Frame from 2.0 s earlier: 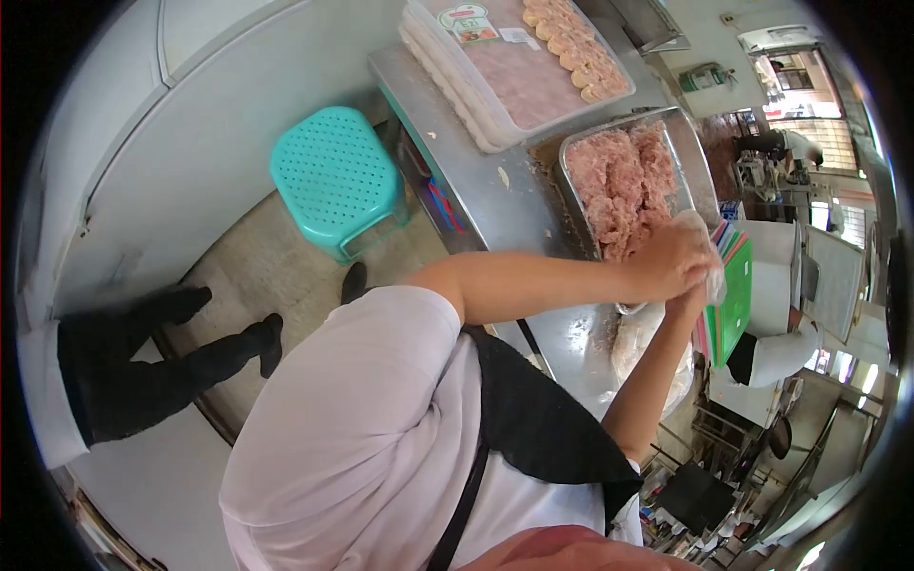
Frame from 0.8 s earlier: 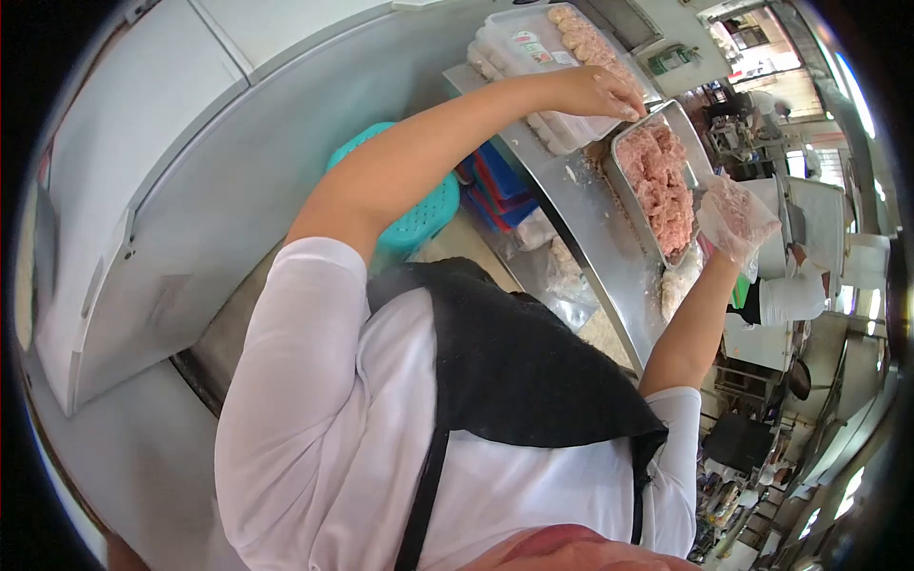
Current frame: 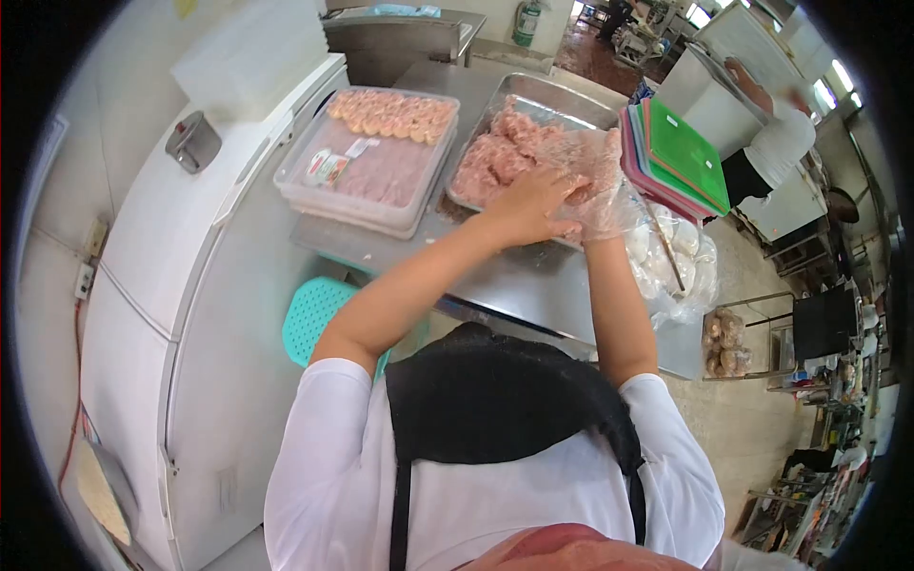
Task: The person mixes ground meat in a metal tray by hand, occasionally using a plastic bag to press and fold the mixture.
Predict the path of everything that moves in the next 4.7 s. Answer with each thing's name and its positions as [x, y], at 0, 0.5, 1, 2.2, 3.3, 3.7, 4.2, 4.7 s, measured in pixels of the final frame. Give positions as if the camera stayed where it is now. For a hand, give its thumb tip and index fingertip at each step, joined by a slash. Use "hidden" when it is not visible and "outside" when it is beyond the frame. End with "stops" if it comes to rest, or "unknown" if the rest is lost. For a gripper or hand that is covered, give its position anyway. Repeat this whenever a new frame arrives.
pink ground meat: [504, 154] [504, 154] [522, 175] [536, 171] [509, 147] [509, 147] [509, 147] [521, 144]
clear plastic bag: [594, 180] [618, 152] [541, 125] [638, 155] [566, 117] [583, 113] [588, 122] [580, 128]
left hand: [573, 217]/[579, 181] [614, 225]/[618, 216] [484, 149]/[480, 131] [485, 154]/[484, 143] [576, 140]/[574, 128] [587, 137]/[585, 131] [589, 177]/[595, 166] [497, 167]/[495, 147]
right hand: [613, 134]/[574, 131] [631, 118]/[615, 105] [518, 104]/[512, 94] [615, 133]/[614, 120] [577, 107]/[557, 104] [574, 98]/[553, 94] [575, 93]/[558, 91] [545, 93]/[532, 99]

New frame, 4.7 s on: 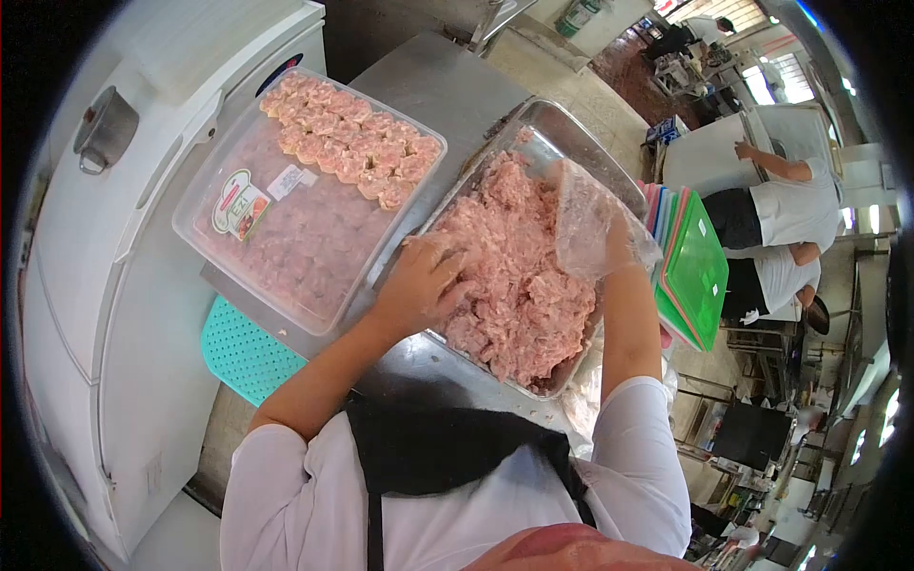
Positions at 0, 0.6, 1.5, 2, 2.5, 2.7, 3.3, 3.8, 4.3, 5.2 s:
pink ground meat: [511, 268] [499, 288] [517, 292] [510, 263] [499, 260] [498, 279] [514, 300] [517, 317] [503, 303] [493, 300]
clear plastic bag: [600, 226] [588, 272] [653, 262] [578, 180] [546, 188] [553, 205] [578, 381] [591, 360] [563, 334] [561, 334]
left hand: [467, 286]/[473, 256] [463, 283]/[465, 257] [462, 274]/[463, 256] [459, 279]/[463, 260] [455, 278]/[460, 261] [455, 275]/[460, 254] [458, 270]/[466, 243] [454, 263]/[457, 237] [449, 263]/[456, 241] [453, 266]/[460, 251]
right hand: [577, 160]/[556, 155] [555, 244]/[547, 231] [655, 214]/[643, 199] [584, 126]/[563, 121] [500, 163]/[487, 160] [499, 195]/[487, 190] [562, 363]/[562, 338] [566, 318]/[565, 291] [523, 311]/[518, 281] [518, 298]/[513, 279]

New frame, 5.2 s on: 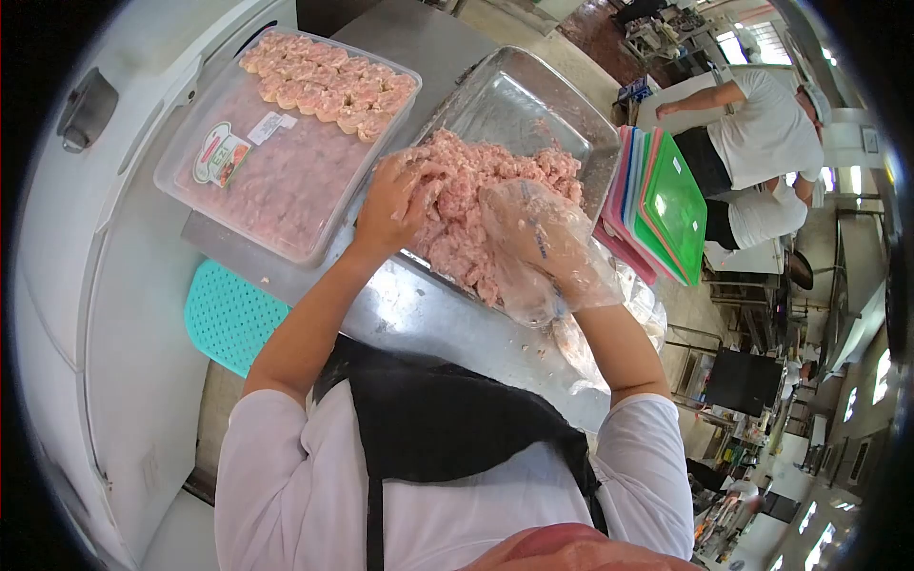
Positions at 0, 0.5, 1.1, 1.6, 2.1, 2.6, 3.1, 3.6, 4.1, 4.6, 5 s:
pink ground meat: [476, 207] [465, 217] [487, 223] [488, 223] [497, 253] [497, 253] [497, 253] [479, 243] [459, 236] [469, 237] [472, 212]
clear plastic bag: [546, 250] [540, 235] [590, 264] [552, 245] [605, 259] [638, 241] [608, 230] [600, 213] [508, 173] [508, 197] [600, 251]
left hand: [434, 184]/[440, 170] [434, 185]/[439, 173] [431, 182]/[436, 173] [456, 199]/[453, 174] [587, 212]/[617, 190] [617, 338]/[624, 338] [555, 349]/[589, 349] [407, 189]/[413, 151] [396, 182]/[400, 141] [405, 178]/[406, 138] [411, 185]/[411, 141]
right hand: [500, 216]/[493, 199] [499, 213]/[493, 180] [581, 224]/[580, 210] [518, 219]/[515, 203] [583, 220]/[578, 203] [598, 160]/[589, 162] [628, 146]/[608, 149] [556, 139]/[555, 127] [445, 187]/[424, 146] [441, 203]/[430, 174] [542, 222]/[538, 196]

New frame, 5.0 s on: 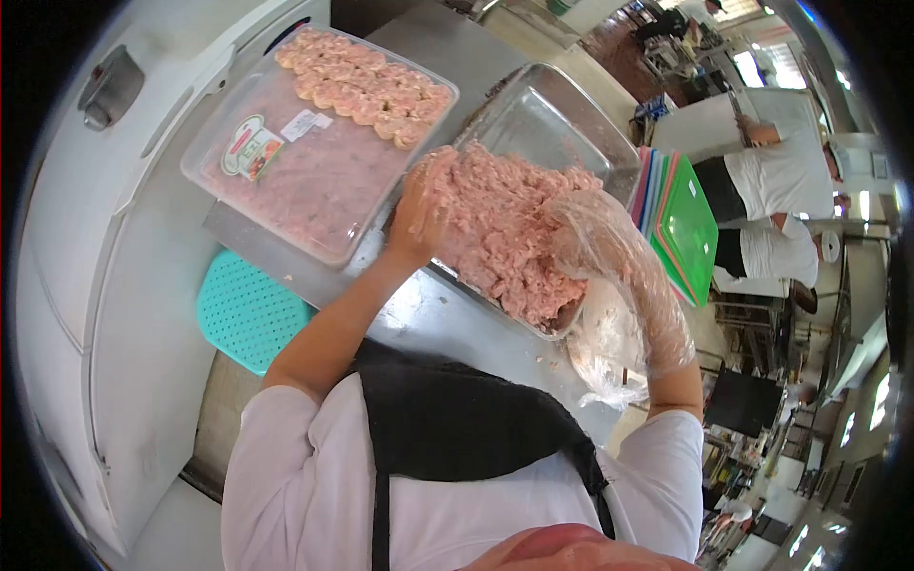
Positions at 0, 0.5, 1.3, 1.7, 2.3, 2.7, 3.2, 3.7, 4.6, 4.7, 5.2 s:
pink ground meat: [507, 228] [523, 238] [522, 216] [519, 232] [509, 202] [516, 195] [516, 212] [489, 238] [476, 219] [480, 221] [472, 221]
clear plastic bag: [620, 271] [606, 291] [576, 298] [600, 255] [537, 270] [524, 253] [521, 248] [533, 195] [553, 188] [556, 190] [550, 216]
right hand: [566, 240]/[565, 215] [567, 232]/[583, 200] [528, 270]/[528, 241] [562, 214]/[566, 191] [485, 249]/[485, 231] [470, 229]/[470, 213] [470, 219]/[467, 203] [485, 176]/[475, 156] [489, 169]/[477, 148] [493, 169]/[482, 148] [494, 217]/[488, 178]

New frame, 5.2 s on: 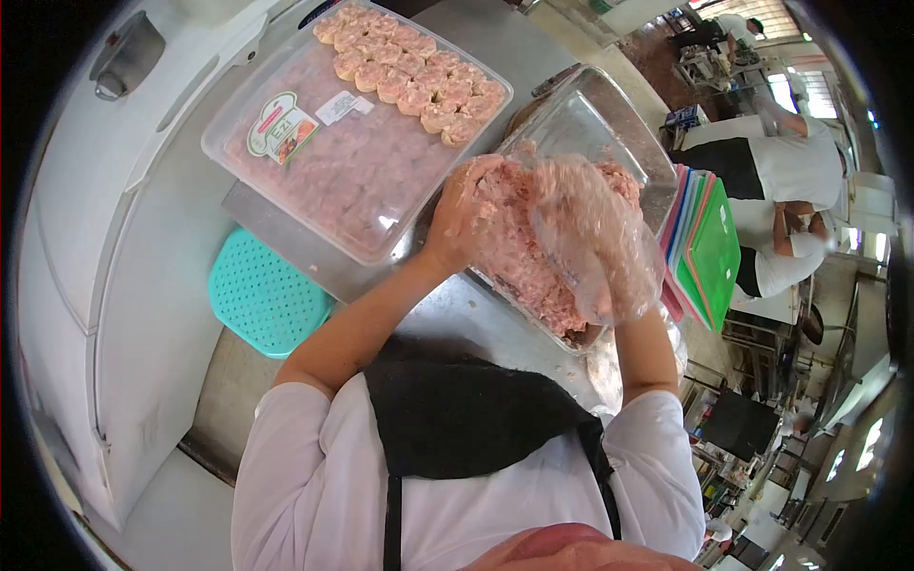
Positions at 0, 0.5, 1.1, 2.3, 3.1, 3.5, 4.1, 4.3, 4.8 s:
pink ground meat: [524, 240] [556, 236] [544, 267] [552, 275] [565, 270] [567, 254] [586, 255] [591, 256] [594, 259]
metal tray: [560, 207] [560, 207] [560, 207] [560, 207] [577, 213] [577, 215] [584, 218] stops
clear plastic bag: [594, 236] [622, 331] [559, 225] [538, 216] [588, 247] [640, 289] [659, 332] [657, 345] [656, 362]
left hand: [492, 206]/[495, 159] [493, 208]/[497, 162] [466, 202]/[484, 152] [488, 210]/[490, 155] [521, 219]/[514, 189] [506, 230]/[504, 211] [524, 219]/[520, 227] [534, 225]/[527, 227] [526, 215]/[521, 220]
right hand: [538, 229]/[534, 187] [591, 303]/[617, 257] [516, 226]/[514, 187] [479, 226]/[478, 209] [547, 235]/[544, 213] [656, 258]/[640, 241] [647, 302]/[651, 285] [652, 308]/[652, 285] [662, 338]/[661, 306]

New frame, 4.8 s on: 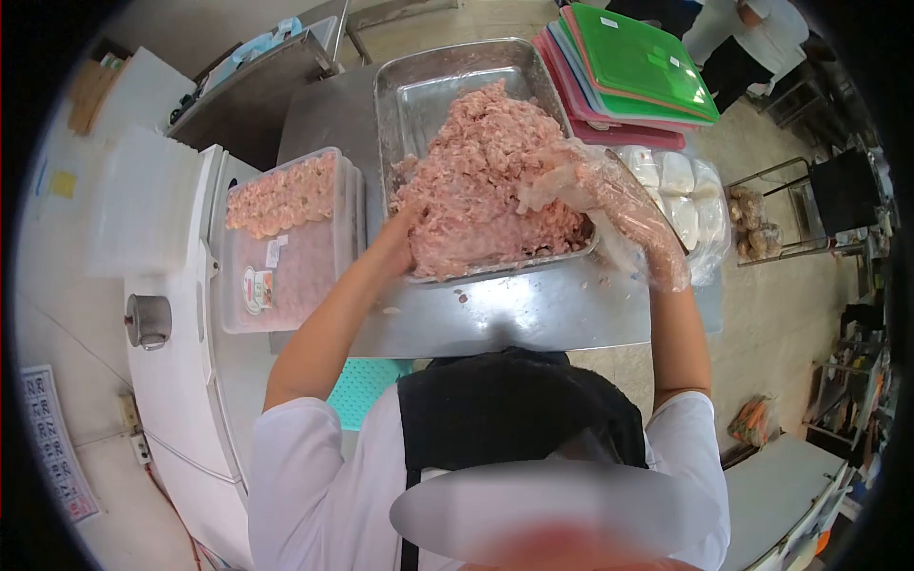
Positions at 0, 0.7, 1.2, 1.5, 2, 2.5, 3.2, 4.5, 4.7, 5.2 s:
pink ground meat: [483, 183] [475, 176] [474, 155] [486, 147] [477, 150] [498, 126] [458, 147] [494, 121] [505, 114] [486, 122]
clear plastic bag: [610, 207] [586, 214] [560, 210] [580, 192] [549, 185] [580, 121] [602, 85] [542, 178] [526, 183] [563, 153]
left hand: [424, 202]/[438, 204] [428, 202]/[432, 198] [410, 161]/[418, 156] [429, 124]/[427, 126] [410, 145]/[398, 133] [441, 55]/[441, 51] [410, 158]/[396, 111] [481, 86]/[480, 48] [500, 81]/[498, 38] [437, 157]/[420, 136]
right hand: [578, 183]/[566, 157] [528, 207]/[534, 168] [510, 215]/[509, 161] [519, 186]/[514, 133] [490, 183]/[481, 130] [526, 113]/[511, 68] [592, 47]/[569, 21] [479, 190]/[491, 177] [462, 176]/[487, 170] [493, 145]/[525, 131]

